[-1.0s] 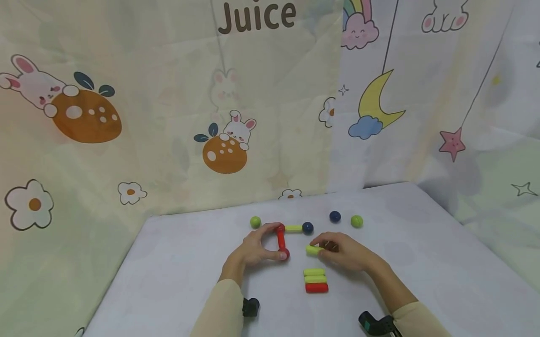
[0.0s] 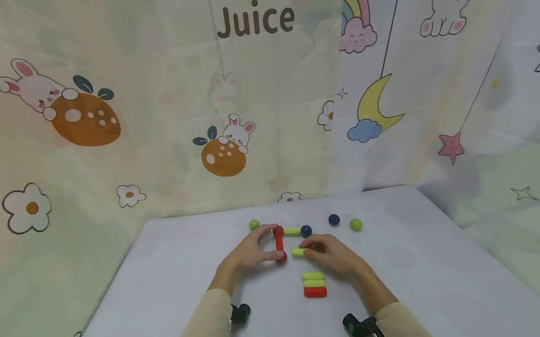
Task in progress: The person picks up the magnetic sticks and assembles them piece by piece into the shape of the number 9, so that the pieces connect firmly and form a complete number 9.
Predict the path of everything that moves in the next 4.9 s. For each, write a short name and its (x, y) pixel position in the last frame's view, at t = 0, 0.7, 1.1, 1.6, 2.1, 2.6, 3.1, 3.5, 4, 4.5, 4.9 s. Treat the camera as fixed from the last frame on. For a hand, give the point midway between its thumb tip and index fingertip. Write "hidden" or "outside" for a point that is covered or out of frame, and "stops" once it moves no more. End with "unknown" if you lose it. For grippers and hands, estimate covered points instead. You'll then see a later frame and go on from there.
yellow magnetic stick: (313, 276) (313, 276) (313, 276) (313, 276) (321, 274) (326, 264) (328, 257) (323, 250) (322, 250) (318, 246) (313, 241)
left hand: (283, 241) (290, 258) (292, 261) (293, 262) (295, 261) (294, 262) (297, 251) (294, 236) stops
right hand: (304, 254) (300, 257) (301, 258) (309, 269) (320, 276) (327, 268) (327, 261) (323, 255) (322, 254) (318, 251) (315, 246)

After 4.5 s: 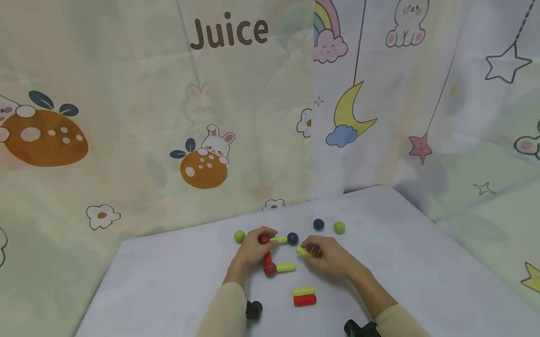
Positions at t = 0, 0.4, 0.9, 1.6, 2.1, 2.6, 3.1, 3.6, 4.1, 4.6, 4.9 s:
yellow magnetic stick: (304, 252) (299, 247) (297, 246) (296, 247) stops
dark blue magnetic ball: (318, 224) (318, 224) (318, 224) (318, 224) (318, 224) (318, 224) (318, 224) (318, 224) (316, 225) (317, 231) (317, 240)
right hand: (305, 257) (301, 252) (300, 250) (298, 250) (297, 249) (297, 249) (301, 237) (307, 227) (311, 230) (315, 236) (316, 243)

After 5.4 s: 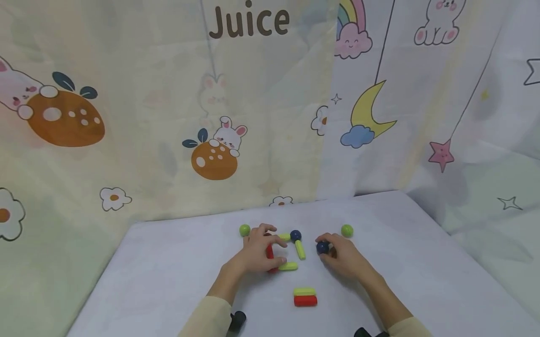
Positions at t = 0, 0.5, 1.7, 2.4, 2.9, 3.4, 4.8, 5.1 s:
dark blue magnetic ball: (322, 247) (319, 253) (308, 262) (301, 263) stops
left hand: (287, 255) (289, 269) (288, 270) (290, 271) (289, 270) (290, 271) (291, 268) (286, 261)
right hand: (321, 251) (317, 256) (308, 265) (302, 267) (304, 247) (299, 250) (301, 245) (300, 245)

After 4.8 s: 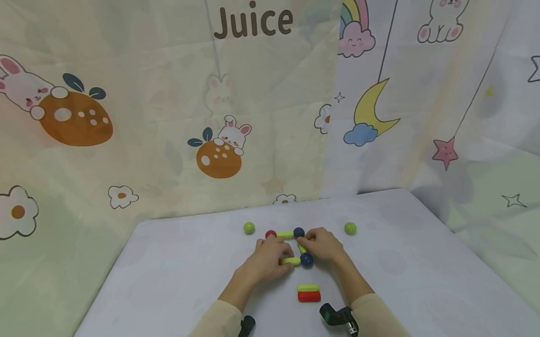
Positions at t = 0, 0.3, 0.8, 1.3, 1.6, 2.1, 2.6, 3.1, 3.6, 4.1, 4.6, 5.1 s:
yellow magnetic stick: (308, 287) (308, 287) (308, 287) (308, 287) (308, 287) (308, 287) (308, 287) (305, 289) (307, 292) (312, 290) (315, 275) (317, 265)
left hand: (295, 265) (289, 258) (284, 254) stops
right hand: (304, 243) (304, 243) (304, 241) (304, 241) (304, 238) (301, 250) (299, 276) (296, 294) (302, 305) (303, 301) (303, 278) (308, 272)

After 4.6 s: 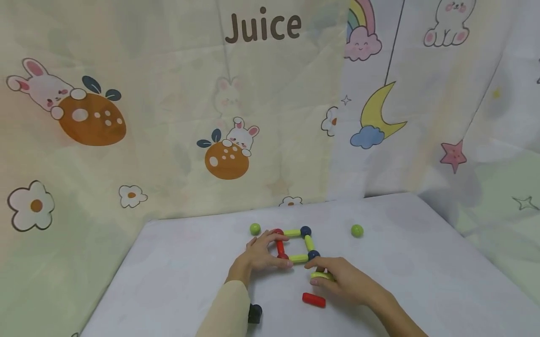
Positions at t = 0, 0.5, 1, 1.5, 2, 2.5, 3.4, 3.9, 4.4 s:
yellow magnetic stick: (321, 276) (324, 267) (320, 267) (318, 270) (316, 271) (317, 273) (317, 267) stops
right hand: (309, 279) (315, 272) (319, 276) (319, 281) (317, 280) (319, 280) (319, 274) (319, 273) (328, 255)

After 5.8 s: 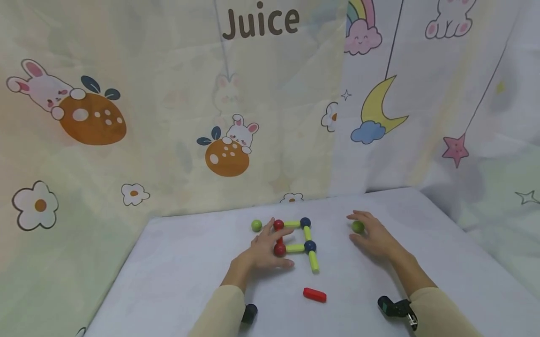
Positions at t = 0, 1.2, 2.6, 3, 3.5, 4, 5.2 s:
green magnetic ball: (358, 227) (356, 245) (339, 267) (332, 274) (324, 272) stops
left hand: (295, 248) (319, 267) (319, 261) (320, 259) (320, 258) (320, 257) (300, 250)
right hand: (353, 228) (356, 247) (341, 269) (335, 276) (328, 276) (327, 273) (324, 264)

